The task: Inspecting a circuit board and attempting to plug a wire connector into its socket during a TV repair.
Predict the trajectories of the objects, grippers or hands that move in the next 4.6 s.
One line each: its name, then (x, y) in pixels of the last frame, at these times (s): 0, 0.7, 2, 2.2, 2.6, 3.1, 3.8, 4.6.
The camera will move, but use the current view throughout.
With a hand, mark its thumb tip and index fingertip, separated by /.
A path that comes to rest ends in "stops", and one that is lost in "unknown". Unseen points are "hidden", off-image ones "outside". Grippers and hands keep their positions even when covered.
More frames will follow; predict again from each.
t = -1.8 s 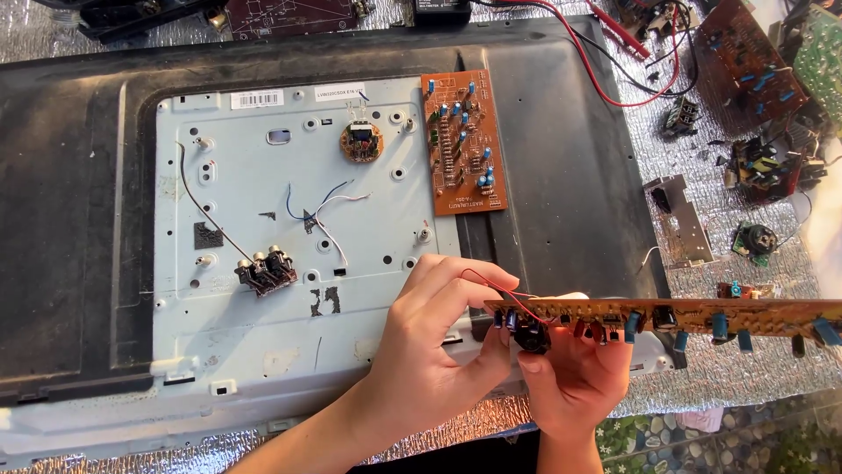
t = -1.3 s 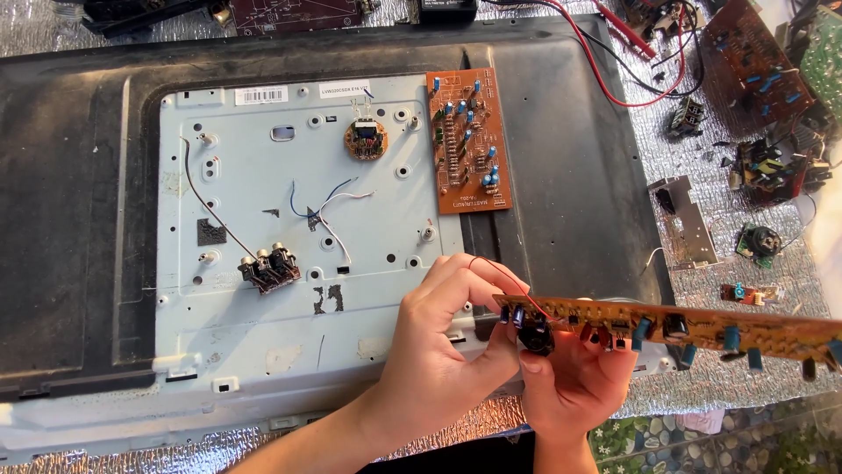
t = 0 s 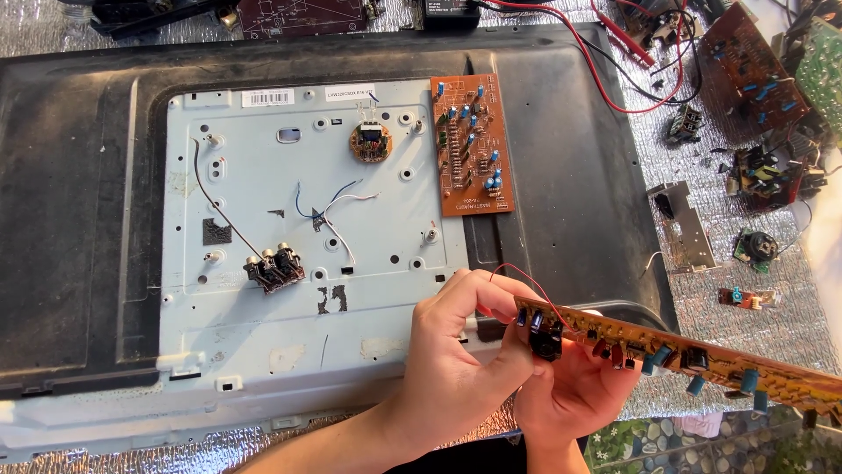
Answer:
long yellow-brown circuit board: (691, 357) (705, 351) (716, 287) (695, 265) (715, 289) (731, 307) (721, 327) (727, 354)
thin red wire: (529, 279) (546, 276) (547, 243) hidden hidden hidden hidden hidden
left hand: (535, 332)/(522, 327) (540, 325)/(536, 323) (458, 305)/(441, 287) (524, 367)/(517, 288) (525, 353)/(504, 354) (528, 361)/(528, 344) (530, 373)/(517, 359) (547, 381)/(538, 379)
right hand: (542, 351)/(616, 330) (551, 349)/(620, 327) (566, 369)/(610, 341) (543, 366)/(584, 338) (532, 345)/(576, 338) (536, 342)/(581, 335) (534, 340)/(569, 333) (596, 345)/(575, 370)

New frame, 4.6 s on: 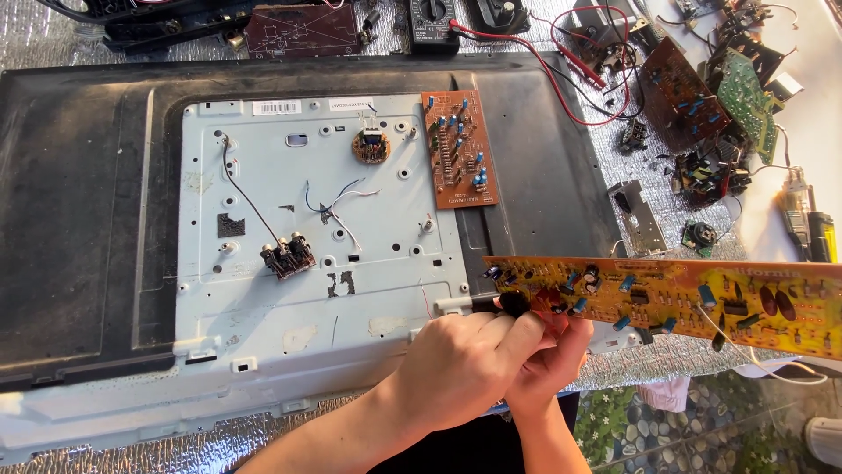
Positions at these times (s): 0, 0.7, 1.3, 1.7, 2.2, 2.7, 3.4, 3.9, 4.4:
long yellow-brown circuit board: (674, 298) (677, 303) (678, 307) (679, 276) (682, 197) (551, 154) (540, 102) (531, 96) (516, 141)
left hand: (534, 332)/(527, 332) (541, 337)/(535, 337) (549, 338)/(531, 347) (521, 328)/(523, 324) (535, 334)/(502, 256) (490, 274)/(444, 202) (486, 264)/(448, 195) (460, 232)/(462, 218) (457, 249)/(461, 247)
right hand: (572, 310)/(556, 334) (582, 310)/(564, 336) (577, 308)/(564, 333) (541, 308)/(576, 291) (512, 297)/(548, 260) (485, 287)/(488, 248) (582, 157)/(457, 153) (579, 153)/(459, 155) (542, 215)/(451, 203)

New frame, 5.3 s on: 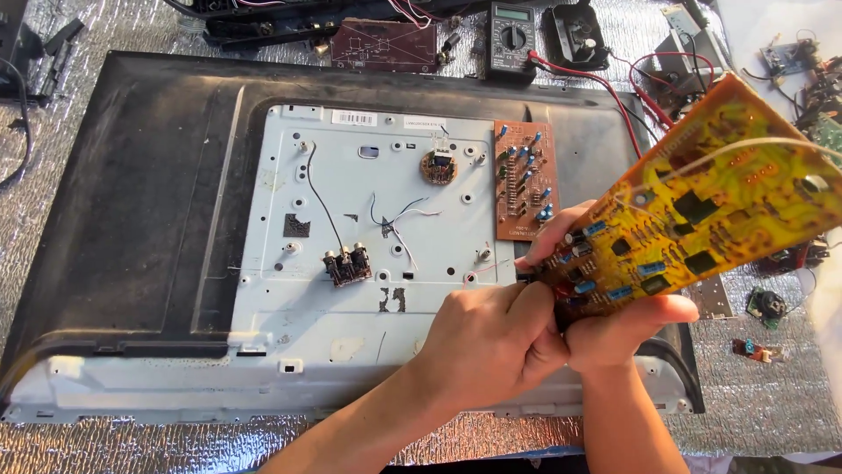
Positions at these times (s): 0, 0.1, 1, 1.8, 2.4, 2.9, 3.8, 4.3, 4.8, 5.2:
long yellow-brown circuit board: (691, 213) (691, 208) (752, 176) (824, 177) (712, 187) (716, 247) (685, 330) (636, 353) (611, 335) (624, 315)
thin red wire: hidden hidden (527, 328) (519, 271) hidden hidden (423, 294) stops
left hand: (546, 323)/(527, 322) (549, 324)/(527, 324) (607, 418)/(579, 432) (526, 260)/(534, 271) (579, 309)/(586, 298) (580, 318)/(570, 287) (552, 315)/(559, 311) (562, 316)/(553, 327) (546, 300)/(542, 317) (562, 298)/(547, 304)
right hand: (683, 324)/(565, 235) (687, 317)/(564, 242) (811, 253)/(666, 183) outside/(674, 199) (780, 246)/(587, 229) (761, 346)/(598, 250) (721, 418)/(578, 271) (613, 326)/(559, 281) (555, 278)/(563, 279) (571, 282)/(558, 273)

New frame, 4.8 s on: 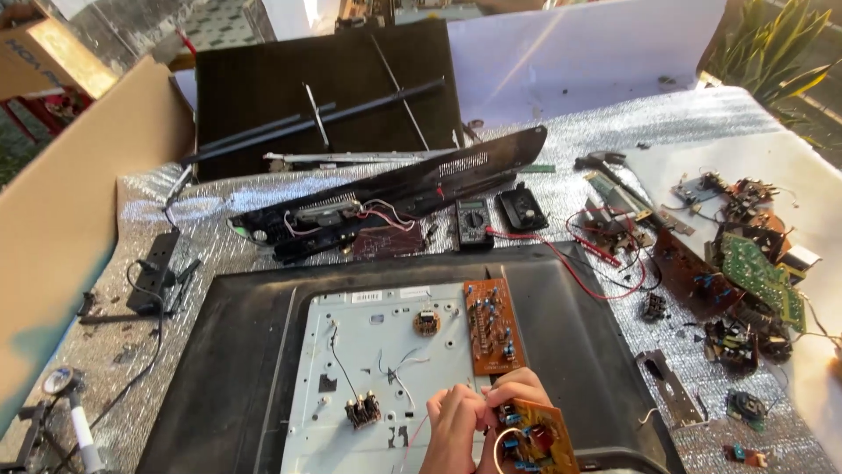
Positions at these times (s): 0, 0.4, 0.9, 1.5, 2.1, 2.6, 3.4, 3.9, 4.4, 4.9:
long yellow-brown circuit board: (535, 441) (533, 423) (493, 391) (484, 377) (489, 371) (471, 377) (468, 369) (470, 358) (451, 364) (455, 361)
left hand: (489, 418)/(487, 432) (492, 415)/(488, 421) (485, 431)/(480, 435) (506, 426)/(483, 428) (503, 425)/(483, 428) (489, 427)/(484, 423) (489, 437)/(474, 441) (493, 436)/(482, 439) (489, 429)/(473, 437) (488, 436)/(484, 439)
right hand: (490, 401)/(491, 401) (490, 403)/(483, 397) (511, 453)/(477, 400) (504, 433)/(475, 388) (512, 430)/(479, 386) (497, 432)/(474, 380) (487, 423)/(466, 390) (490, 407)/(470, 378) (477, 411)/(471, 388) (478, 411)/(470, 388)

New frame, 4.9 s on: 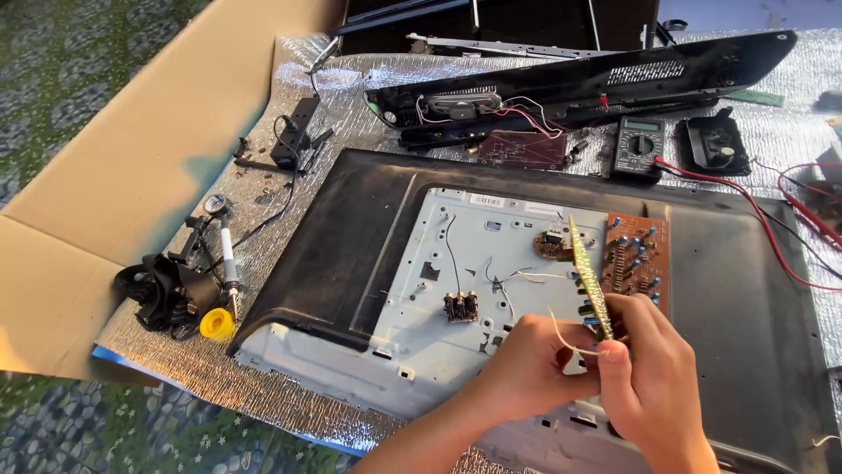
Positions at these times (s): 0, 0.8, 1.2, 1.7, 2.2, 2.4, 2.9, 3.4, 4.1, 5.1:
long yellow-brown circuit board: (589, 280) (588, 279) (598, 277) (608, 280) (595, 280) (599, 277) (601, 277) (609, 282) (681, 284) (705, 279)
left hand: (604, 375)/(600, 376) (603, 377)/(596, 366) (601, 378)/(596, 366) (603, 367)/(595, 368) (594, 373)/(587, 367) (591, 375)/(585, 367) (603, 356)/(596, 371) (591, 368)/(588, 371) (603, 349)/(611, 353) (607, 360)/(609, 361)
right hand: (612, 340)/(596, 317) (614, 329)/(593, 309) (623, 333)/(593, 318) (627, 332)/(605, 326) (617, 335)/(592, 318) (617, 332)/(592, 315) (621, 331)/(598, 318) (632, 325)/(589, 320) (712, 328)/(607, 324) (744, 326)/(621, 314)

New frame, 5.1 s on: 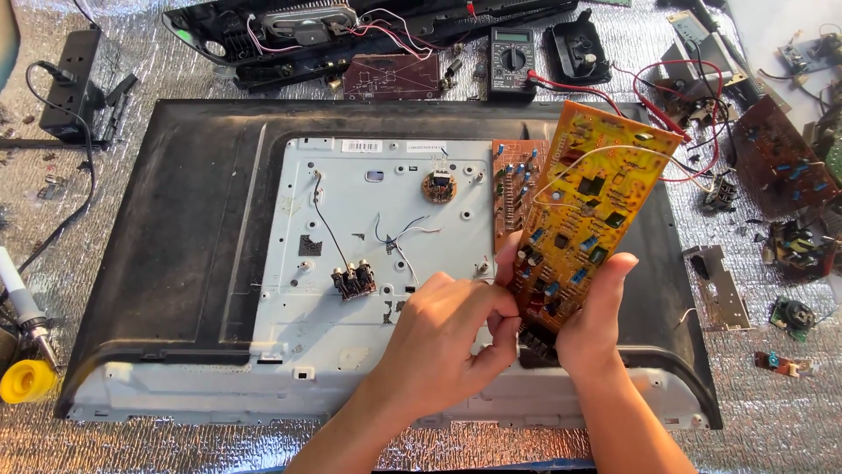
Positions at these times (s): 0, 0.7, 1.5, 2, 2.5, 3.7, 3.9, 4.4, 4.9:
long yellow-brown circuit board: (588, 213) (667, 207) (652, 205) (643, 209) (660, 206) (713, 330) (712, 344) (679, 345) (666, 367)
left hand: (506, 318)/(507, 320) (513, 361)/(544, 362) (448, 324)/(454, 347) (461, 349)/(463, 368) (469, 350)/(489, 380) (554, 337)/(550, 330) (552, 345)/(546, 341) (521, 323)/(520, 306) (523, 327)/(522, 324)
right hand: (631, 263)/(513, 264) (716, 252)/(574, 233) (687, 265)/(561, 233) (680, 270)/(546, 239) (700, 250)/(546, 254) (714, 401)/(595, 284) (711, 416)/(598, 291) (659, 422)/(554, 283) (637, 444)/(551, 293)

